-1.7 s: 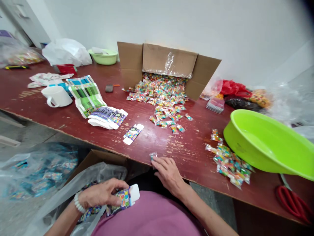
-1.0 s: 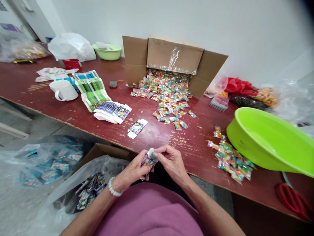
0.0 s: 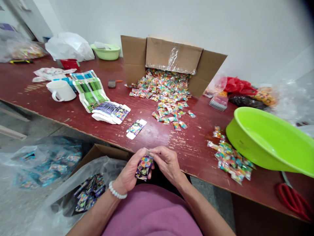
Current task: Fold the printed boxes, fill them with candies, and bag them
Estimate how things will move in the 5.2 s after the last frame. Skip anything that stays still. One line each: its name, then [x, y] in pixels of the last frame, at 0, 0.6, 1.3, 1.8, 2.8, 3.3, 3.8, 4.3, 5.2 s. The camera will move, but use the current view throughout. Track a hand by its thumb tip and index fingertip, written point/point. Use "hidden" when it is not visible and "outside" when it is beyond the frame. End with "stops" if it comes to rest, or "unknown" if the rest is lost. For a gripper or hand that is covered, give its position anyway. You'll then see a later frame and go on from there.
purple printed candy box: [144, 167] [145, 167] [90, 173] hidden hidden hidden hidden hidden hidden
purple printed candy box: [136, 128] [136, 128] [136, 128] [137, 124] [145, 153] [145, 158] [141, 166] [142, 165] [141, 158]
left hand: [145, 149]/[151, 157] [144, 147]/[156, 153] [92, 160]/[97, 158] [139, 130]/[132, 125] [153, 165]/[150, 164] [149, 169]/[151, 167] [151, 182]/[149, 175] [151, 175]/[150, 170] [153, 160]/[151, 164]
right hand: [151, 155]/[149, 156] [148, 155]/[150, 158] [149, 154]/[150, 145] [152, 153]/[148, 153] [149, 153]/[147, 149] [150, 158]/[150, 156] [144, 168]/[147, 166] [144, 169]/[144, 167] [148, 157]/[147, 150]

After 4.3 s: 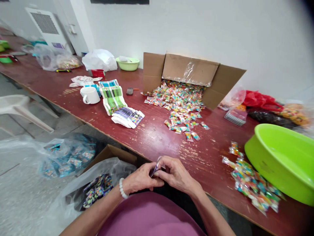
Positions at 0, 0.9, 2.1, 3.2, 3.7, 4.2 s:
purple printed candy box: [156, 170] [155, 162] [163, 168] [159, 169] [160, 168] [164, 168]
left hand: [162, 181]/[161, 176] [165, 167]/[162, 170] [161, 160]/[159, 155] [156, 153]/[166, 159] [158, 153]/[166, 159] [163, 161]/[166, 160]
right hand: [156, 174]/[156, 172] [160, 162]/[159, 156] [165, 157]/[165, 157] [164, 159]/[164, 161] [164, 157]/[164, 160] [176, 149]/[173, 149]

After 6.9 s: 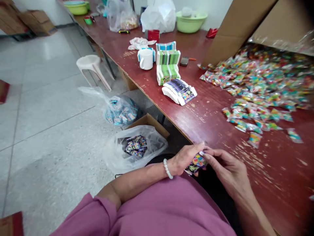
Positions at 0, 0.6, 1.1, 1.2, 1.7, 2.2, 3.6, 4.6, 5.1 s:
purple printed candy box: [197, 163] [195, 161] [191, 155] [187, 152] hidden hidden hidden hidden hidden
purple printed candy box: hidden hidden hidden hidden hidden hidden hidden [230, 143] [218, 141]
stack of flat purple boxes: [179, 91] [179, 91] [179, 91] [179, 91] [179, 91] [181, 92] [196, 97] [207, 100] [207, 100]
left hand: [205, 142]/[216, 154] [204, 143]/[212, 154] [194, 139]/[199, 138] [191, 138]/[194, 138] [161, 122]/[159, 114] [192, 94]/[188, 84] [205, 117]/[202, 113] [237, 138]/[239, 141] [227, 131]/[228, 142]
right hand: [205, 156]/[204, 155] [204, 154]/[202, 155] [185, 159]/[192, 140] [183, 158]/[187, 138] [199, 140]/[201, 131] [202, 139]/[200, 133] [206, 138]/[204, 133] [234, 142]/[248, 133] [253, 150]/[251, 154]

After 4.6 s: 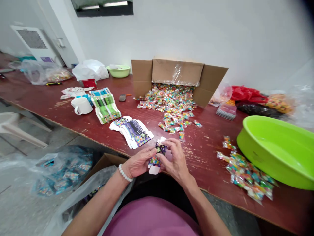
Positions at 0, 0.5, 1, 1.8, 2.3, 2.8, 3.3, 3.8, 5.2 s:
purple printed candy box: [158, 155] [153, 156] [152, 154] [155, 159] [160, 159] [157, 167] [157, 170] [155, 169] [148, 174]
purple printed candy box: hidden [162, 155] [171, 160] stops
orange wrapped candy: [182, 136] [182, 136] [182, 136] [182, 136] [182, 136] [182, 136] [182, 136] [182, 136] [158, 165]
left hand: [158, 150]/[162, 150] [155, 146]/[161, 153] [150, 152]/[158, 150] [169, 166]/[167, 161] [163, 159]/[156, 146] [157, 157]/[157, 154] [156, 155]/[158, 155] [154, 151]/[165, 158] [151, 173]/[151, 169]
right hand: [160, 153]/[164, 142] [168, 153]/[171, 155] [169, 148]/[169, 146] [161, 155]/[155, 149] [165, 152]/[160, 147] [162, 155]/[162, 157] [161, 157]/[162, 159] [159, 156]/[160, 158] [160, 163]/[157, 161]

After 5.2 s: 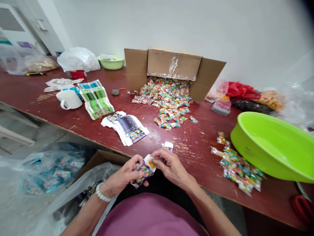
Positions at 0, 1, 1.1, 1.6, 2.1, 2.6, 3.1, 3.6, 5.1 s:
purple printed candy box: [142, 173] [143, 173] [144, 172] [144, 176] [145, 175] [145, 172] [138, 172] [102, 180] hidden
purple printed candy box: [167, 149] [167, 149] [167, 149] [167, 149] [167, 149] [167, 149] [167, 149] [166, 153] [143, 174]
left hand: [146, 172]/[145, 168] [143, 154]/[153, 164] [145, 156]/[153, 163] [145, 153]/[156, 156] [146, 154]/[157, 154] [148, 153]/[156, 152] [137, 153]/[145, 152] [107, 170]/[100, 163] [160, 180]/[157, 179]
right hand: [155, 161]/[152, 159] [154, 158]/[154, 150] [154, 159]/[155, 150] [151, 165]/[147, 167] [149, 164]/[151, 166] [152, 163]/[151, 167] [139, 182]/[138, 159] [161, 172]/[159, 159] [157, 171]/[158, 169]

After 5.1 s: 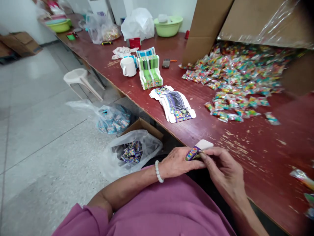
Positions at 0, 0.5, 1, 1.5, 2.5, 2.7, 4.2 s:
purple printed candy box: [195, 153] [191, 150] [196, 156] [198, 157] [199, 161] [197, 161] [169, 151]
left hand: [207, 166]/[200, 164] [188, 151]/[186, 134] [192, 150]/[191, 144] [190, 141]/[197, 156] [191, 139]/[199, 148] [190, 138]/[199, 144] [171, 151]/[168, 146]
right hand: [202, 156]/[204, 155] [194, 147]/[198, 141] [199, 146]/[198, 146] [200, 146]/[202, 141] [200, 149]/[197, 150] [198, 148]/[196, 150] [213, 118]/[211, 118]

